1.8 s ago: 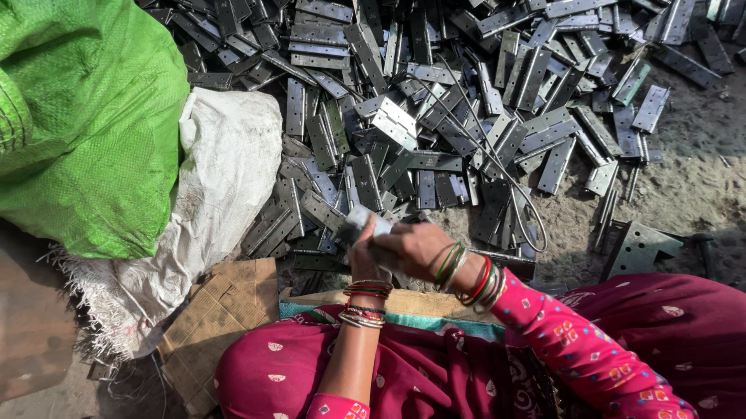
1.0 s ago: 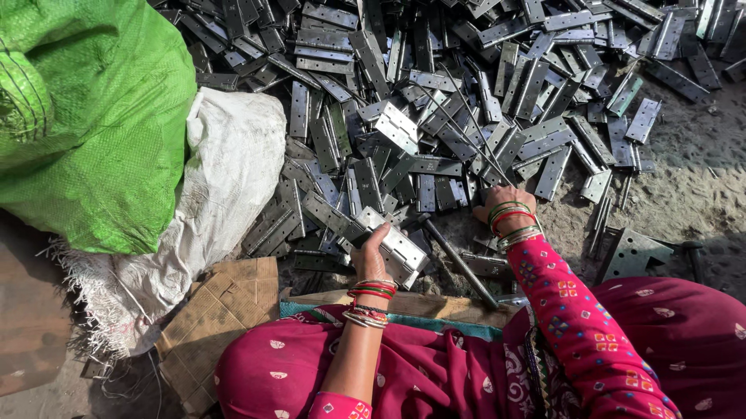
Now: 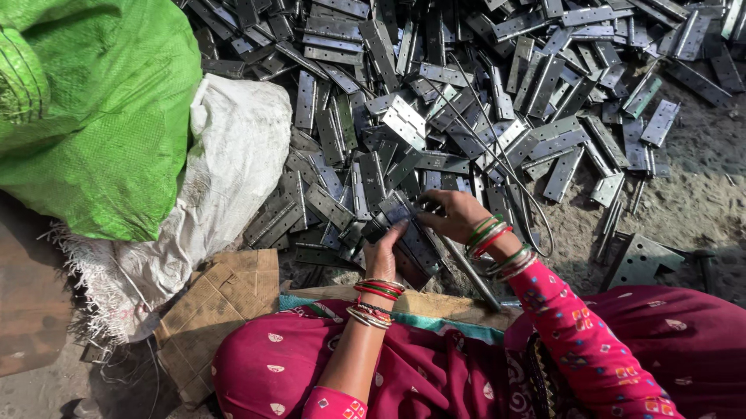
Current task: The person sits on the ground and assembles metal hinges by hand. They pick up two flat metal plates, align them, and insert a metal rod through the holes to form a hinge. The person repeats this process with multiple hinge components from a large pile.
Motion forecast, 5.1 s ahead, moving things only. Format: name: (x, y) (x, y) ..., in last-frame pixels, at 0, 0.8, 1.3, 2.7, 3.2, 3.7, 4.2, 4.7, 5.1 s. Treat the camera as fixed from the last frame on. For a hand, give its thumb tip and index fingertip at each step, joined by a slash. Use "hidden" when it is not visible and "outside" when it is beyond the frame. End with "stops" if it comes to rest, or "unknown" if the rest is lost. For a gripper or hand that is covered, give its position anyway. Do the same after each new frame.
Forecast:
large steel bolt used as a hammer: (467, 269) (467, 269) (467, 269) (467, 269) (467, 269) (467, 269) (455, 250) (462, 240) (444, 215)
stack of steel hinges: (408, 242) (407, 252) (415, 254) (402, 238) (424, 253) (405, 229) (411, 229) stops
dark steel hinge: (427, 209) (421, 226) (402, 221) (427, 230) (436, 250) hidden hidden hidden hidden
left hand: (400, 227)/(398, 223) (404, 224)/(403, 221) (376, 217)/(403, 217) (406, 225)/(412, 220) (428, 236)/(428, 228) (427, 231)/(408, 220) stops
right hand: (423, 219)/(421, 207) (426, 228)/(424, 218) (418, 231)/(410, 220) (445, 198)/(444, 179) (432, 212)/(429, 194) (446, 197)/(452, 187) (460, 267)/(468, 252) (471, 250)/(485, 248) (464, 245)/(465, 227)

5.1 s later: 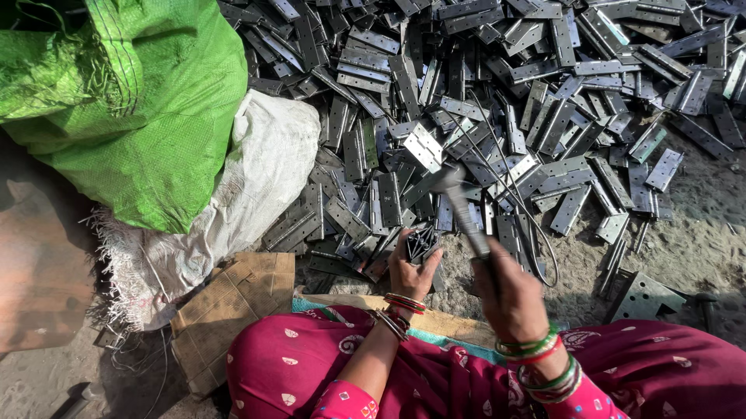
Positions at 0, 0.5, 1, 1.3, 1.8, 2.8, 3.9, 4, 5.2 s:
large steel bolt used as a hammer: (470, 229) (466, 235) (480, 230) (436, 237) (466, 234) (439, 253) (437, 245) (441, 235) (451, 229)
right hand: (475, 263)/(476, 247) (475, 273)/(475, 258) (485, 276)/(486, 253) (456, 268)/(457, 259) (479, 257)/(481, 249) (449, 270)/(460, 270) (459, 265)/(462, 262) (467, 264)/(466, 259) (467, 252)/(473, 259)

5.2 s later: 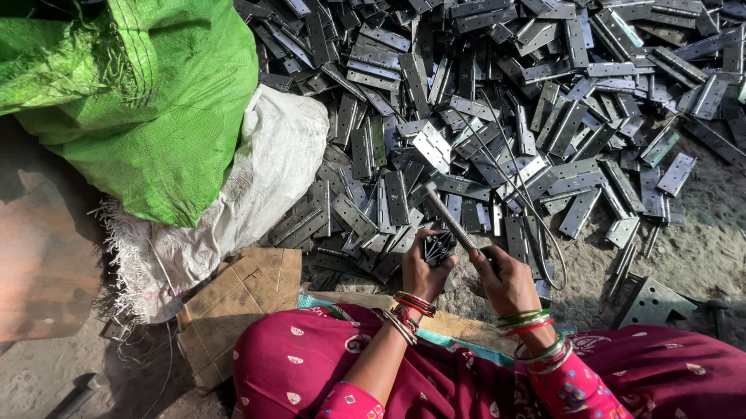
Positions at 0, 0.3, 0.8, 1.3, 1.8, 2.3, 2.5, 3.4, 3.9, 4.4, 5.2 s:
large steel bolt used as a hammer: (459, 230) (468, 237) (460, 257) (458, 254) (456, 257) (445, 237) stops
stack of steel hinges: (438, 247) (438, 245) (434, 247) (434, 246) (430, 242) (427, 254) (431, 254) (434, 247) (405, 251) (423, 249) (424, 261)
open dark steel hinge: hidden hidden hidden hidden hidden hidden hidden hidden (468, 233) (439, 263) (447, 264)
left hand: (455, 253)/(438, 235) (451, 253)/(437, 236) (451, 255)/(437, 239) (451, 256)/(436, 238) (445, 251)/(432, 236) (428, 243)/(414, 240) (428, 243)/(421, 243) (418, 235)/(412, 235) (380, 226)/(359, 253) (398, 229)/(416, 232) (399, 233)/(402, 230)
right hand: (474, 254)/(480, 261) (476, 255)/(485, 258) (454, 273)/(465, 264) (448, 279)/(457, 264) (448, 276)/(458, 263) (435, 291)/(454, 243) (432, 294)/(452, 243) (456, 265)/(449, 258) (490, 245)/(473, 243) (430, 283)/(446, 252) (442, 270)/(452, 258)

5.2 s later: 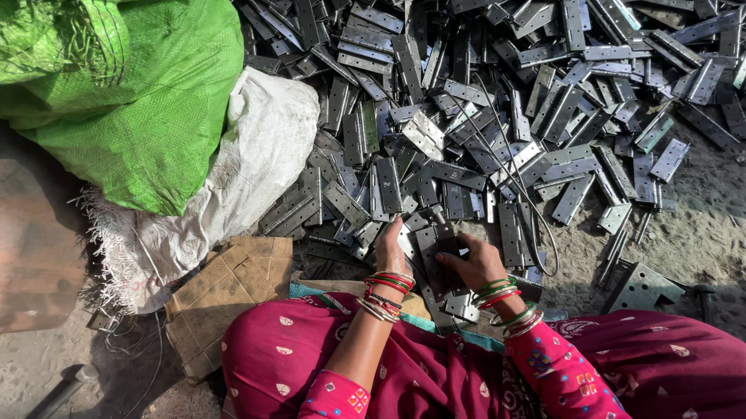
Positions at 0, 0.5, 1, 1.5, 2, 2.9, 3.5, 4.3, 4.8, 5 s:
stack of steel hinges: (420, 247) (403, 246) (415, 246) (413, 244) (422, 242) (428, 245) (445, 252) (418, 239) stops
open dark steel hinge: (443, 250) (442, 252) (468, 235) (452, 248) (475, 239) (468, 241) (452, 252) hidden hidden hidden
left hand: (395, 219)/(398, 216) (377, 217)/(365, 231) (387, 207)/(382, 225) (414, 220)/(388, 230) (410, 221)/(396, 218) (411, 223)/(412, 224) (440, 231)/(439, 225) (404, 218)/(392, 217) (410, 221)/(383, 224) (410, 221)/(386, 223)
right hand: (438, 256)/(449, 244) (448, 251)/(449, 242) (476, 228)/(474, 219) (456, 240)/(460, 229) (479, 221)/(480, 219) (475, 226)/(478, 219) (455, 234)/(461, 226) (446, 270)/(472, 253) (445, 271)/(470, 243) (447, 271)/(476, 253)

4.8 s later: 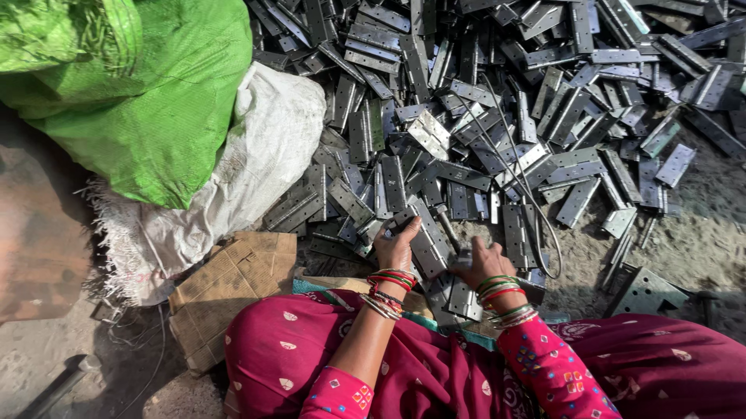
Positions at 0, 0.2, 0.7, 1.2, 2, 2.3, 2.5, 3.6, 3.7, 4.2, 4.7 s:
stack of steel hinges: (424, 239) (423, 240) (423, 239) (435, 242) (428, 237) (425, 239) (424, 239) (429, 236) (431, 238) (444, 242) (471, 281)
shiny steel hinge: (465, 296) (465, 296) (467, 287) (485, 235) (460, 229) hidden hidden hidden hidden hidden hidden
left hand: (416, 219)/(389, 222) (416, 219)/(392, 221) (416, 221)/(391, 220) (425, 224)/(405, 221) (416, 213)/(419, 218) (410, 215)/(388, 225) (406, 216)/(380, 231) (420, 219)/(412, 232) (420, 218)/(423, 236) (430, 227)/(437, 225) (428, 215)/(465, 233)
right hand: (450, 269)/(476, 243) (453, 270)/(481, 253) (465, 260)/(476, 260) (488, 218)/(494, 208) (465, 262)/(473, 247) (463, 254)/(467, 247) (464, 248)/(485, 244) (439, 256)/(446, 236) (429, 267)/(436, 241) (444, 269)/(447, 253) (473, 297)/(467, 282)

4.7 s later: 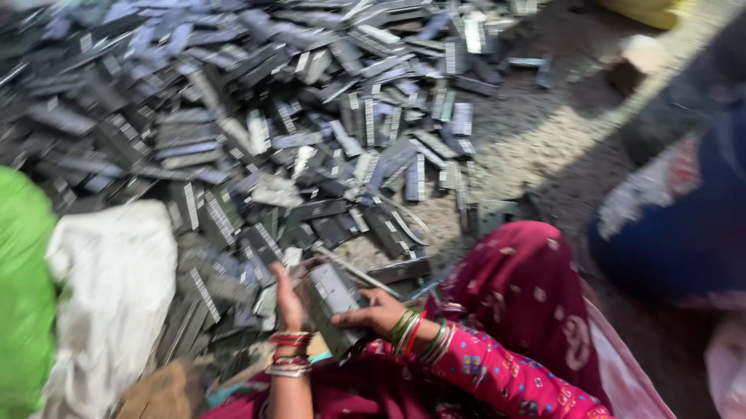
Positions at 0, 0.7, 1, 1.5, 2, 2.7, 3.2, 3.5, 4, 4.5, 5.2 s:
stack of steel hinges: (332, 305) outside hidden hidden hidden hidden hidden hidden hidden hidden hidden
small bunch of steel hinges: hidden hidden hidden (291, 285) (301, 290) (285, 302) (276, 301) (277, 301) (275, 296) (292, 293) (298, 292)
folded dark steel hinge: hidden hidden hidden hidden hidden (367, 223) (345, 242) (321, 291) (306, 289) (312, 271) hidden
left hand: (273, 267)/(318, 262) (302, 280)/(309, 281) (313, 278)/(315, 275) (294, 287)/(300, 284) (304, 282)/(308, 279) (277, 281)/(291, 273) (271, 283)/(269, 280) (275, 285)/(270, 284) (275, 279)/(270, 278) (290, 277)/(280, 288) (290, 278)/(297, 275)
right hand: (336, 319)/(334, 306) outside (617, 178)/(592, 166) (404, 190)/(403, 190) (376, 243)/(387, 221) (362, 256)/(361, 237) (341, 245)/(349, 239) (329, 282)/(335, 273) (303, 291)/(312, 278) (319, 259)/(322, 267) (326, 279)/(339, 268)

